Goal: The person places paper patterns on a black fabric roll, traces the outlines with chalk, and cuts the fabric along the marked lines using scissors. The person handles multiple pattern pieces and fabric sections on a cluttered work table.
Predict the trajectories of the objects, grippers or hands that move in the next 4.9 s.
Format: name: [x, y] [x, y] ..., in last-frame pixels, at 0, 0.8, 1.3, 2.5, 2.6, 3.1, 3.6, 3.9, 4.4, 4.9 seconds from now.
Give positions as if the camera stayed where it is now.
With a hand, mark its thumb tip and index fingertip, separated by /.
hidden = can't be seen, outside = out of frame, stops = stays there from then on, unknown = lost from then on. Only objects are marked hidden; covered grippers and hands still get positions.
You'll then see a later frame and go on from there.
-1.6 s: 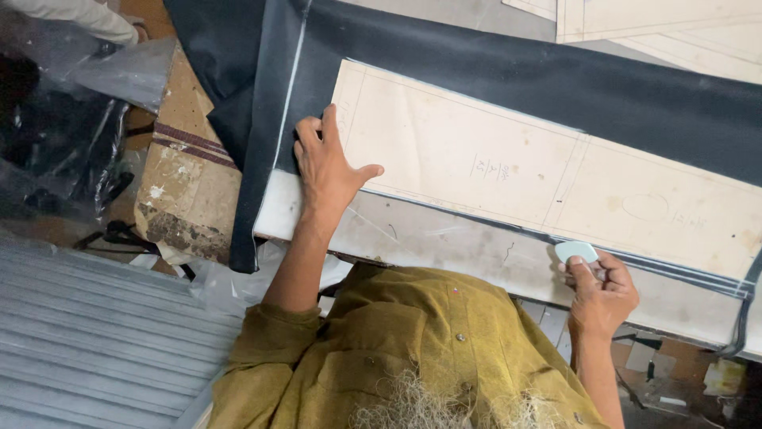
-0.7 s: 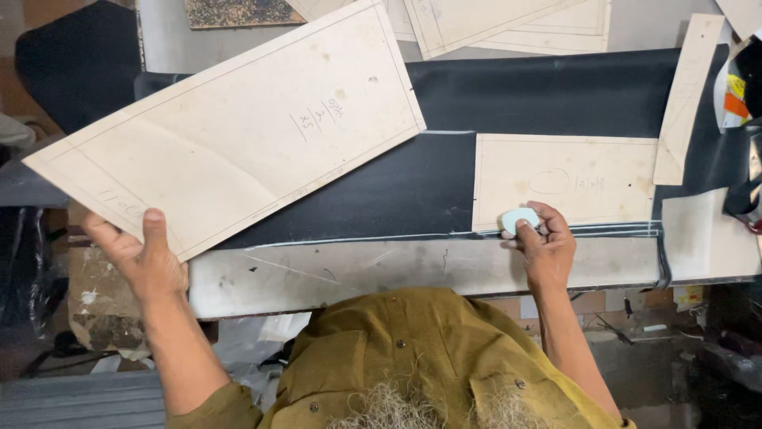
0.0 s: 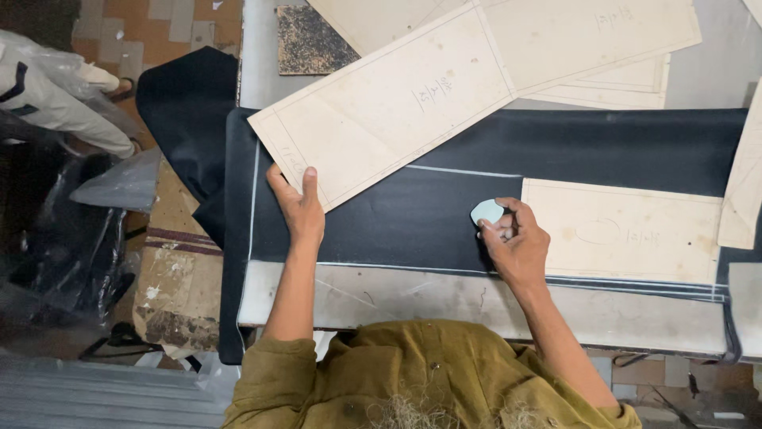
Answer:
long cream paper pattern: [383, 105] [387, 106] [394, 105] [353, 167] [353, 159] [478, 145] [566, 173] stops
cream paper pattern with oval mark: [621, 232] [621, 232] [621, 232] [621, 232] [621, 232] [621, 232] [632, 211] [620, 110] [377, 88] [364, 102]
pale blue tailor's chalk: [486, 213] [472, 206] [481, 207] [365, 230] [388, 240] [533, 261] [593, 294] [582, 269] [633, 250] [704, 232]
left hand: [310, 169]/[289, 158] [314, 166]/[290, 154] [316, 164]/[292, 153] [306, 162]/[282, 150] [305, 160]/[281, 147] [360, 149]/[319, 117] [537, 218]/[540, 161] [500, 97]/[494, 85] [326, 140]/[304, 127] [300, 147]/[275, 142]
right hand: [483, 223]/[497, 201] [479, 222]/[476, 195] [491, 222]/[467, 205] [383, 242]/[364, 231] [404, 251]/[388, 237] [542, 269]/[541, 251] [590, 304]/[596, 283] [582, 274]/[585, 254] [637, 257]/[632, 241] [705, 237]/[721, 231]

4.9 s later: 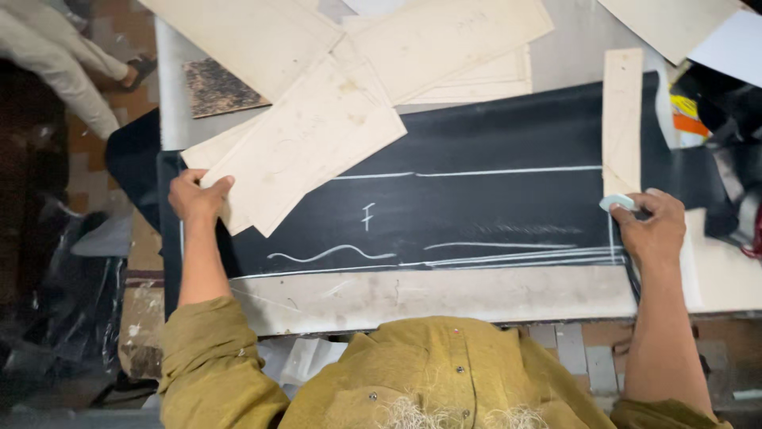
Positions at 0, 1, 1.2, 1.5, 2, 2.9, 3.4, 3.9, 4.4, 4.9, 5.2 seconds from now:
cream paper pattern with oval mark: [304, 137] [326, 32] stops
narrow paper pattern strip: [623, 125] [636, 107] [648, 119] [651, 115] outside stops
pale blue tailor's chalk: [616, 204] [622, 185] [646, 167] [646, 140] outside stops
red-handled scissors: [755, 232] [755, 232] [755, 232] [755, 232] [755, 232] [754, 353] [653, 339] [638, 314] [637, 280] [649, 252] [648, 239]
left hand: [231, 182]/[210, 181] [483, 199]/[484, 171] [512, 213]/[510, 179] [521, 212]/[523, 168] [550, 213]/[553, 171] [556, 206]/[581, 172] [582, 217]/[585, 195] [580, 216]/[581, 195] [580, 215]/[582, 193] stops
right hand: [618, 208]/[632, 200] [607, 194]/[625, 183] [618, 175]/[634, 166] [623, 144]/[636, 140] outside [745, 322]/[728, 323] [697, 373]/[663, 391] [633, 334]/[651, 357] [633, 304]/[650, 332] [634, 265]/[646, 299] [628, 252]/[647, 284]

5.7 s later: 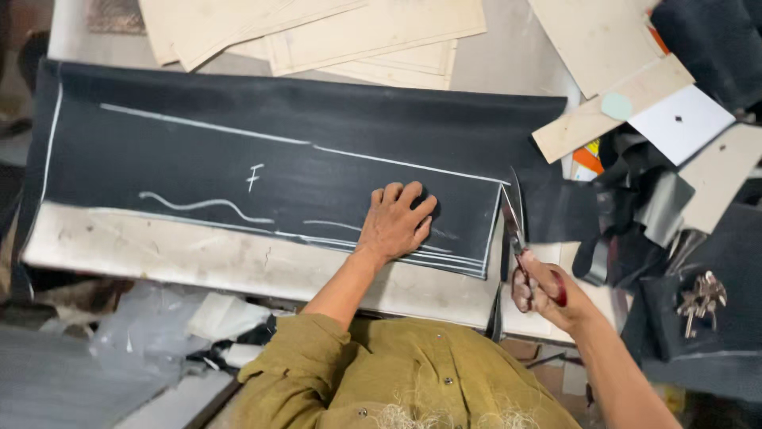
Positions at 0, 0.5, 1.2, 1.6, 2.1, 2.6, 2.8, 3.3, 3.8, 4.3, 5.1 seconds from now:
red-handled scissors: [523, 244] [545, 189] [554, 170] [528, 164] [499, 162] [459, 157] [450, 157] [418, 150] [379, 144] [341, 142] [356, 139]
left hand: [425, 221]/[429, 200] [433, 227]/[416, 190] [438, 227]/[421, 190] [440, 228]/[420, 193] [443, 227]/[419, 197] [443, 225]/[419, 197] [442, 224]/[418, 196] [441, 221]/[417, 192] [441, 219]/[416, 190] [437, 218]/[412, 189] [268, 191]/[245, 174]
right hand: [528, 252]/[521, 280] [563, 194]/[579, 214] [565, 189]/[601, 184] [543, 191]/[580, 178] [516, 190]/[548, 179] [477, 184]/[507, 175] [470, 188]/[498, 173] [436, 179]/[467, 161] [396, 173]/[430, 156] [359, 165]/[391, 150] [379, 171]/[407, 155]

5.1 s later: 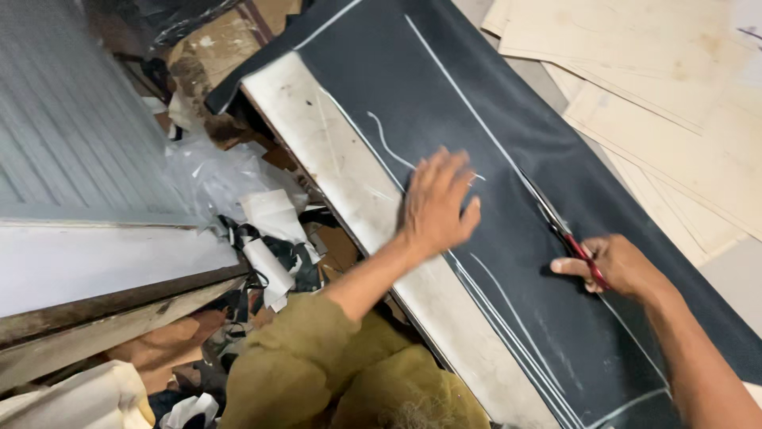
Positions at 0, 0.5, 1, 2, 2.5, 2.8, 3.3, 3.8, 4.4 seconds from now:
red-handled scissors: [562, 231] [490, 181] [457, 148] [401, 80] [373, 51] [353, 28] [345, 15] [286, 247] hidden
left hand: [477, 208]/[471, 179] [378, 131]/[349, 84] [378, 129]/[348, 83] [382, 120]/[347, 76] [381, 115]/[345, 73] [380, 114]/[345, 71] [383, 114]/[349, 70] [339, 118]/[354, 116] [350, 114]/[357, 93]
right hand: [548, 266]/[580, 276] [486, 207]/[508, 219] [456, 181]/[483, 191] [396, 109]/[431, 119] [368, 79]/[401, 87] [346, 50]/[383, 66] [336, 54]/[379, 61] [280, 264]/[287, 288] [182, 163]/[180, 162]

